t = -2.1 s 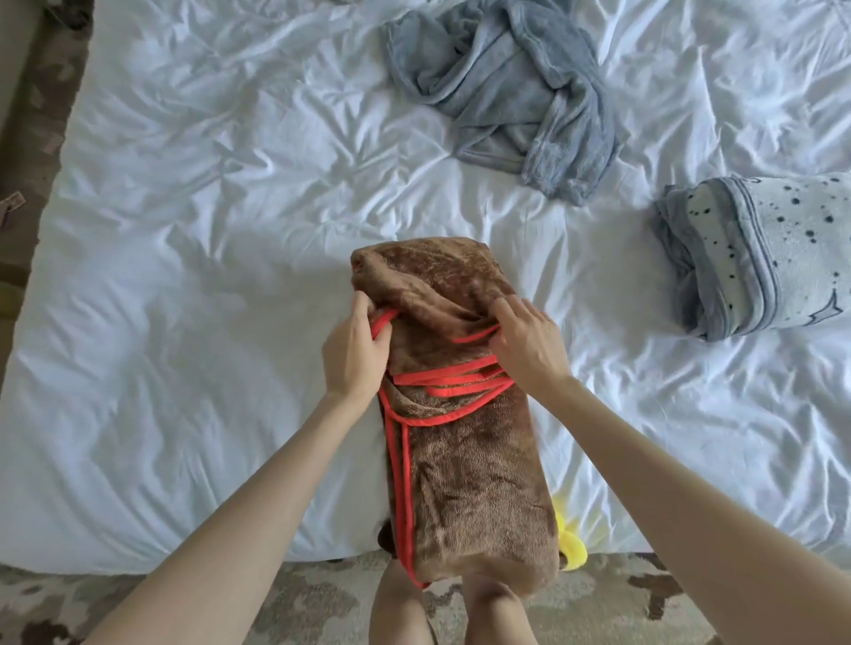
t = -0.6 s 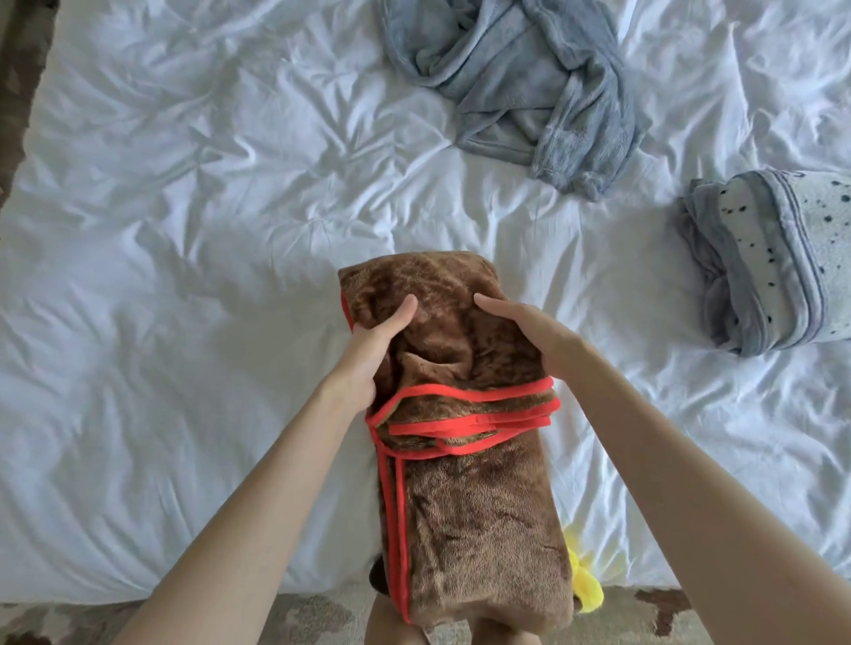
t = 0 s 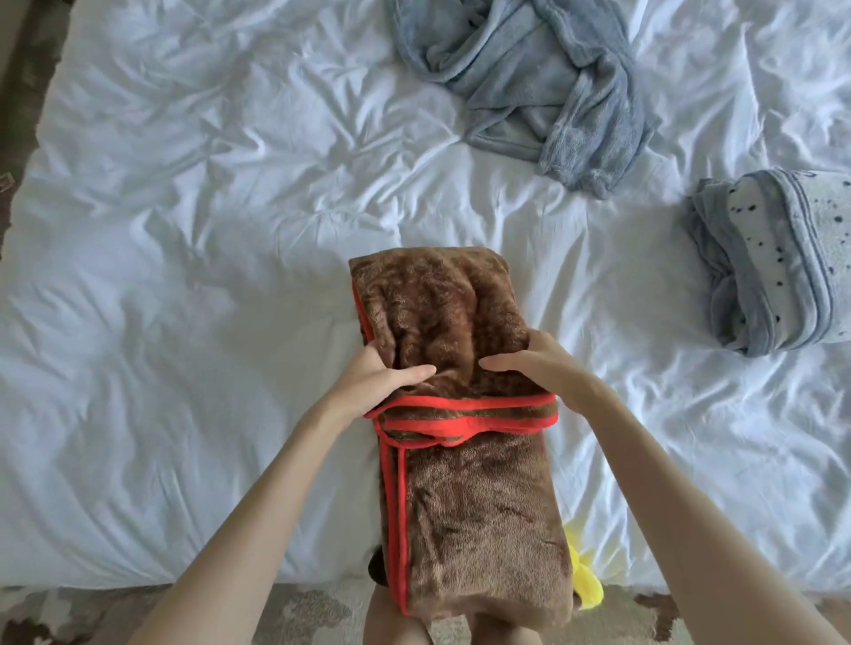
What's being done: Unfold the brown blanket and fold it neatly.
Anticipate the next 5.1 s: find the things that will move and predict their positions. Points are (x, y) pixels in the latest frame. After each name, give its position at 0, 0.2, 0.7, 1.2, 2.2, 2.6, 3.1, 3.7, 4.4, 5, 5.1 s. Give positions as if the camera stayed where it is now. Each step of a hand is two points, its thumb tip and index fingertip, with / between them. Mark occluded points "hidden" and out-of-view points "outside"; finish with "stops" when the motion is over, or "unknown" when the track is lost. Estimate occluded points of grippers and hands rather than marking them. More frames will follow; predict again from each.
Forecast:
brown Minnie Mouse blanket: (463, 428) (465, 443) (463, 475) (464, 456) outside (545, 633) (457, 360) (449, 361) (433, 333) (450, 292) (439, 293)
left hand: (435, 368)/(430, 345) (433, 372)/(426, 358) (396, 516)/(386, 529) (458, 617)/(428, 578) outside (382, 569)/(343, 510) (349, 238)/(369, 255) (398, 275)/(371, 306) (439, 206)/(429, 231) (408, 226)/(420, 207) (389, 262)/(392, 230)
right hand: (478, 362)/(483, 347) (483, 372)/(493, 358) (543, 535)/(566, 536) (530, 635)/(557, 600) outside (736, 578)/(706, 579) (539, 240)/(522, 248) (441, 265)/(454, 220) (493, 233)/(496, 242) (527, 265)/(538, 233) (481, 264)/(482, 220)

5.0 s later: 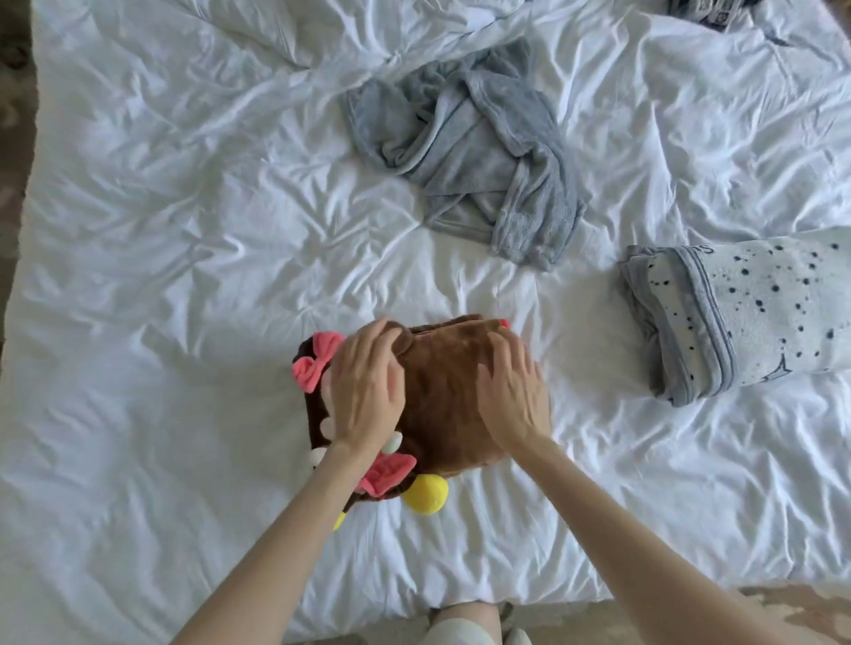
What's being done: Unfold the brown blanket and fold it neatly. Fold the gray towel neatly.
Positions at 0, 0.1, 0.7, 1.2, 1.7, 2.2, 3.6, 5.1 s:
brown Minnie Mouse blanket: (425, 403) (417, 401) (414, 403) (410, 407) (420, 406) (661, 322) outside outside
left hand: (385, 353)/(393, 331) (372, 378)/(371, 345) (390, 390)/(388, 358) (325, 382)/(307, 371) (339, 380)/(342, 371) (557, 279)/(544, 284) (680, 243)/(663, 258) (516, 223)/(517, 227)
right hand: (486, 368)/(492, 338) (448, 371)/(446, 331) (433, 380)/(430, 345) (477, 352)/(512, 329) (494, 370)/(489, 387) (791, 282)/(740, 308) outside (555, 234)/(564, 237)

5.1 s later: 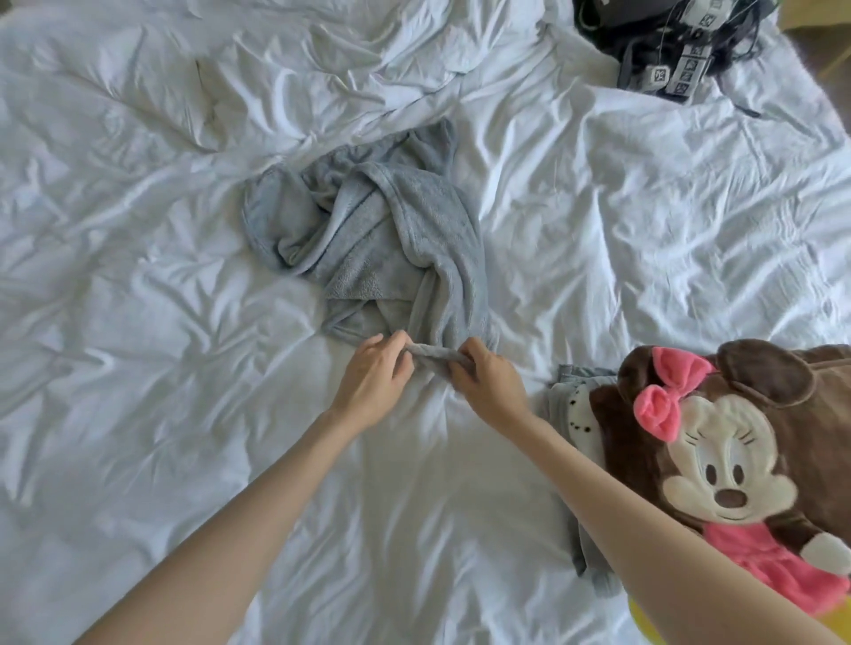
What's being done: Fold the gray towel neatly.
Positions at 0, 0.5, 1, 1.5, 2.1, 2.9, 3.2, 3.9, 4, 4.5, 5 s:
gray towel: (379, 246) (384, 263) (452, 165) hidden (539, 231) (656, 168) (562, 231) (567, 220) (589, 227) (471, 301) (562, 191)
left hand: (402, 355)/(403, 359) (341, 224)/(358, 240) unknown
right hand: (455, 365)/(465, 369) (534, 276)/(516, 258) unknown

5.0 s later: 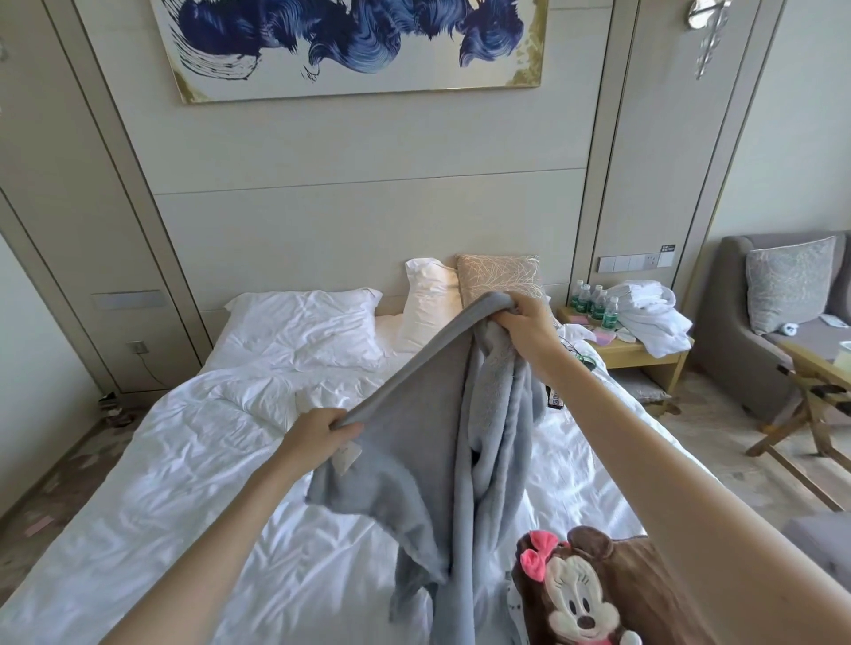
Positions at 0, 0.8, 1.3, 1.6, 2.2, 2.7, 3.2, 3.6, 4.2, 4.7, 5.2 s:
gray towel: (449, 446) (456, 466) (452, 476) (447, 483) (438, 494) (437, 495) (412, 487) (392, 483) (415, 515) (412, 538) (409, 532)
left hand: (358, 425)/(339, 444) (359, 402)/(360, 417) (397, 376)/(379, 382) (411, 371)/(411, 378) (408, 362)/(393, 345) (407, 368)/(398, 340) (367, 352)/(369, 335) (288, 336)/(299, 325) (295, 439)/(321, 435) (236, 492)/(287, 455) (231, 506)/(245, 516)
right hand: (498, 316)/(486, 307) (518, 356)/(522, 352) (495, 363)/(491, 348) (451, 362)/(450, 347) (416, 371)/(422, 364) (407, 366)/(419, 346) (435, 447)/(438, 438) (478, 451)/(486, 452) (474, 391)/(487, 387) (553, 421)/(544, 425) (513, 401)/(512, 398)

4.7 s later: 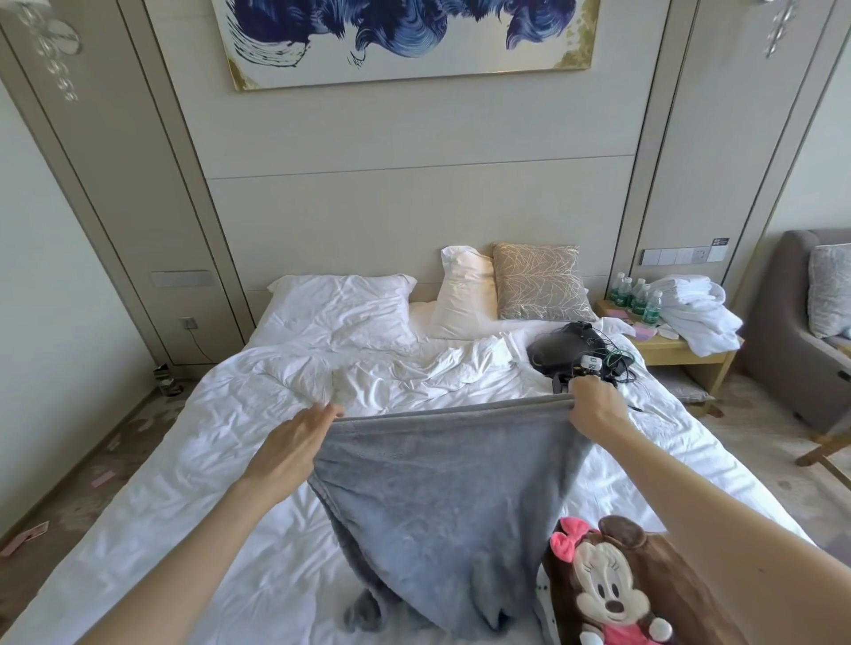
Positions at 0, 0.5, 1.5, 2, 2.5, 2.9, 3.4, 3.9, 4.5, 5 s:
gray towel: (449, 505) (447, 500) (385, 460) (353, 589) (315, 554) (257, 524) (301, 398) (357, 385) (382, 585) (392, 546)
left hand: (289, 451)/(336, 421) (284, 463)/(297, 473) (140, 319)/(146, 347) (345, 364)/(338, 390) (289, 383)/(289, 379) (217, 338)/(206, 353) (245, 253)/(243, 255) (296, 391)/(304, 384) outside (344, 562)/(347, 546)
right hand: (593, 406)/(584, 409) (553, 384)/(552, 381) (546, 249)/(538, 246) (368, 381)/(376, 395) (356, 405)/(352, 369) (351, 405)/(392, 393) (356, 258)/(376, 262) (425, 387)/(432, 384) outside (443, 568)/(458, 547)

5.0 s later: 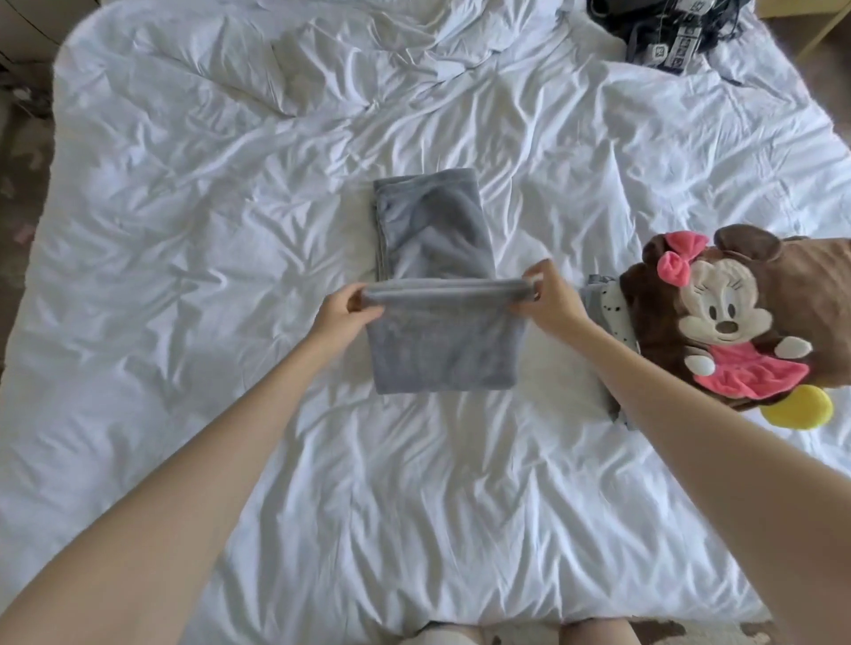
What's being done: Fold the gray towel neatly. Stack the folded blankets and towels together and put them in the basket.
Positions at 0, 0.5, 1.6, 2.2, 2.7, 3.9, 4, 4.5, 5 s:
gray towel: (439, 286) (439, 280) (444, 250) (465, 265) (484, 265) outside outside outside (778, 319)
left hand: (379, 310)/(377, 291) (400, 353)/(390, 361) (380, 234)/(374, 234) (437, 284)/(426, 283) (413, 251)/(400, 255) (817, 228)/(762, 208) outside/(815, 227) outside/(829, 223) (755, 292)/(734, 253)
right hand: (511, 305)/(528, 280) (489, 363)/(505, 360) (500, 216)/(512, 213) (512, 268)/(525, 268) (497, 275)/(521, 292) outside outside outside (795, 290)/(799, 250)

